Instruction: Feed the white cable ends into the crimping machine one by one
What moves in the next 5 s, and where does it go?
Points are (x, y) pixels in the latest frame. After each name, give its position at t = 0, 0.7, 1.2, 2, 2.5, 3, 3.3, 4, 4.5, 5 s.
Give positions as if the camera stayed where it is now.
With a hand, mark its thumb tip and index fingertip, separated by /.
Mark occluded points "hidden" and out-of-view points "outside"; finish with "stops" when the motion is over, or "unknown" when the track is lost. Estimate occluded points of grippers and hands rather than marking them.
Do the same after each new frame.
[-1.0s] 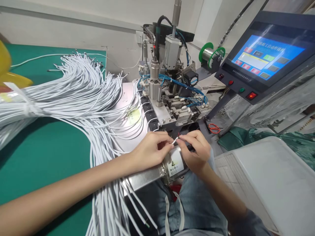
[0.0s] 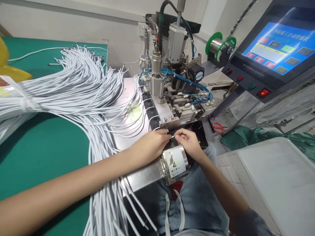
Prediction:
white cable: (173, 137) (173, 137) (173, 136) (158, 131) (155, 129) stops
white cable: (140, 206) (140, 206) (140, 206) (140, 206) (179, 157) (183, 142) (182, 143) (180, 143) (179, 145) (179, 146)
left hand: (168, 140)/(171, 142) (162, 143)/(170, 140) (161, 144)/(170, 140) (150, 138)/(152, 142) (186, 165)/(187, 157) (179, 146)/(186, 146) (176, 146)/(184, 152) (176, 148)/(180, 153) (175, 149)/(179, 153) (176, 148)/(175, 156)
right hand: (175, 137)/(176, 138) (173, 136)/(175, 139) (173, 135)/(174, 137) (160, 198)/(157, 199) (180, 167)/(179, 164) (186, 143)/(182, 145) (186, 143)/(180, 147) (184, 141)/(182, 149) (184, 145)/(180, 149) (184, 142)/(184, 153)

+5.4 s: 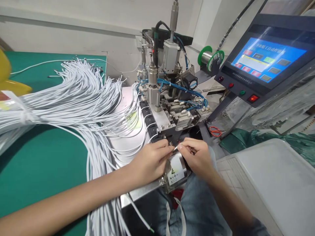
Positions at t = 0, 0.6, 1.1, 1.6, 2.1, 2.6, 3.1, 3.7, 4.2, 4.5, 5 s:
white cable: (175, 148) (173, 143) (172, 142) (172, 142) (171, 142) (170, 143) (165, 146) (150, 134) (150, 134) hidden hidden
white cable: (140, 216) (140, 216) (140, 216) (140, 216) (140, 216) (140, 216) (140, 216) (151, 197) (178, 148) (175, 147) (175, 146)
left hand: (171, 153)/(175, 156) (169, 150)/(173, 151) (166, 149)/(173, 147) (164, 149)/(170, 147) (158, 152)/(169, 145) (158, 152)/(167, 146) (150, 155)/(152, 160) (163, 153)/(163, 154) (172, 150)/(177, 153) (169, 149)/(175, 151) (170, 149)/(173, 152)
right hand: (179, 145)/(182, 157) (176, 142)/(175, 146) (173, 143)/(174, 146) (174, 144)/(173, 147) (173, 144)/(174, 146) (171, 141)/(174, 147) (182, 140)/(184, 148) (161, 199)/(159, 205) (176, 148)/(176, 147) (177, 147)/(173, 151) (176, 145)/(171, 147)

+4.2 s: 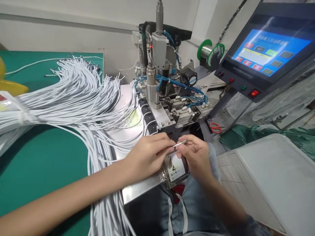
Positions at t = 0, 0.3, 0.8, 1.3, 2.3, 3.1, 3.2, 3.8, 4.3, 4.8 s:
white cable: (178, 144) (176, 143) (175, 143) (173, 144) (172, 140) (167, 143) (167, 143) (160, 135) (161, 135) (154, 135)
white cable: hidden hidden hidden hidden hidden hidden hidden hidden (142, 232) (146, 210)
left hand: (173, 147)/(177, 149) (169, 146)/(175, 148) (171, 146)/(174, 149) (170, 146)/(173, 149) (159, 149)/(168, 144) (152, 150)/(155, 154) (150, 151)/(152, 156) (151, 142)/(151, 146) (151, 141)/(152, 145) (168, 161)/(167, 166)
right hand: (176, 145)/(176, 144) (177, 144)/(173, 148) (176, 142)/(171, 144) (177, 141)/(178, 150) (173, 140)/(173, 143) (170, 137)/(175, 143) (173, 136)/(177, 143) (129, 232)/outside (138, 215)/(136, 235) (148, 216)/(148, 225)

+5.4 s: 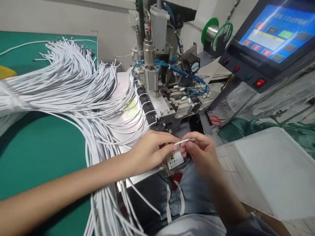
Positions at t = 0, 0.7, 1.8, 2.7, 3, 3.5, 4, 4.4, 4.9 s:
white cable: (182, 141) (177, 139) (173, 132) (170, 130) (170, 130) (165, 133) (157, 125) (151, 123) (151, 123)
white cable: (147, 200) (147, 200) (147, 200) (147, 200) (147, 200) (147, 200) (141, 198) (178, 150) (178, 139)
left hand: (178, 146)/(183, 151) (176, 142)/(179, 147) (169, 137)/(171, 141) (158, 137)/(167, 135) (158, 140)/(167, 134) (148, 140)/(150, 146) (147, 131)/(147, 136) (180, 153)/(174, 151) (174, 142)/(180, 144)
right hand: (184, 144)/(183, 140) (180, 139)/(176, 141) (178, 130)/(175, 138) (170, 129)/(172, 134) (171, 128)/(172, 132) (169, 127)/(173, 134) (148, 203)/(144, 200) (175, 156)/(176, 155) (184, 139)/(178, 140)

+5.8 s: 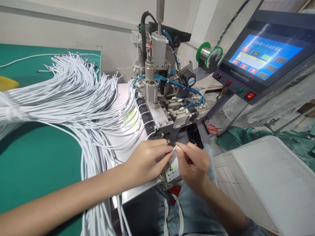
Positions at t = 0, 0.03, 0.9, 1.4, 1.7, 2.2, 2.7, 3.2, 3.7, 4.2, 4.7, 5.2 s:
white cable: (174, 148) (174, 148) (173, 144) (172, 142) (172, 142) (173, 146) (173, 148) (171, 149) (169, 146) (171, 143) (169, 141) (169, 141)
left hand: (172, 152)/(173, 156) (171, 152)/(173, 155) (172, 149)/(174, 154) (172, 148)/(173, 152) (171, 147)/(172, 152) (170, 149)/(174, 155) (174, 152)/(169, 161) (171, 151)/(166, 160) (166, 149)/(168, 155) (169, 147)/(172, 153) (164, 145)/(165, 149) (163, 147)/(168, 145)
right hand: (179, 149)/(173, 152) (179, 149)/(174, 153) (177, 143)/(177, 132) (178, 144)/(174, 144) (182, 141)/(178, 145) (177, 145)/(176, 152) (175, 145)/(174, 139) (176, 145)/(174, 141) (174, 144)/(172, 144) (177, 140)/(175, 143) (173, 139)/(173, 143) (170, 140)/(171, 142)

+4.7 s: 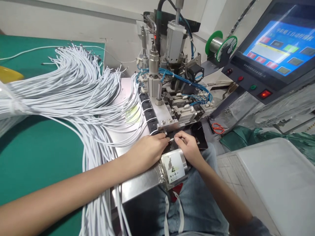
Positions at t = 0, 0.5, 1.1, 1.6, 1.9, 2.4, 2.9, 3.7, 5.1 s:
white cable: (172, 140) (172, 140) (172, 141) (166, 142) (158, 133) (162, 132) (158, 131) stops
white cable: hidden hidden hidden hidden hidden (125, 216) (128, 209) (192, 163) (187, 163)
left hand: (167, 145)/(167, 148) (165, 145)/(171, 144) (159, 147)/(168, 143) (148, 152)/(151, 156) (146, 143)/(150, 145) (150, 139)/(150, 144) (162, 153)/(159, 160) (184, 166)/(190, 169) (175, 167)/(182, 166)
right hand: (176, 138)/(176, 142) (173, 139)/(174, 141) (174, 137)/(173, 140) (173, 136)/(177, 143) (178, 176)/(174, 183) (126, 223)/(128, 232) (134, 217)/(129, 225) (200, 168)/(189, 163) (190, 166)/(189, 177)

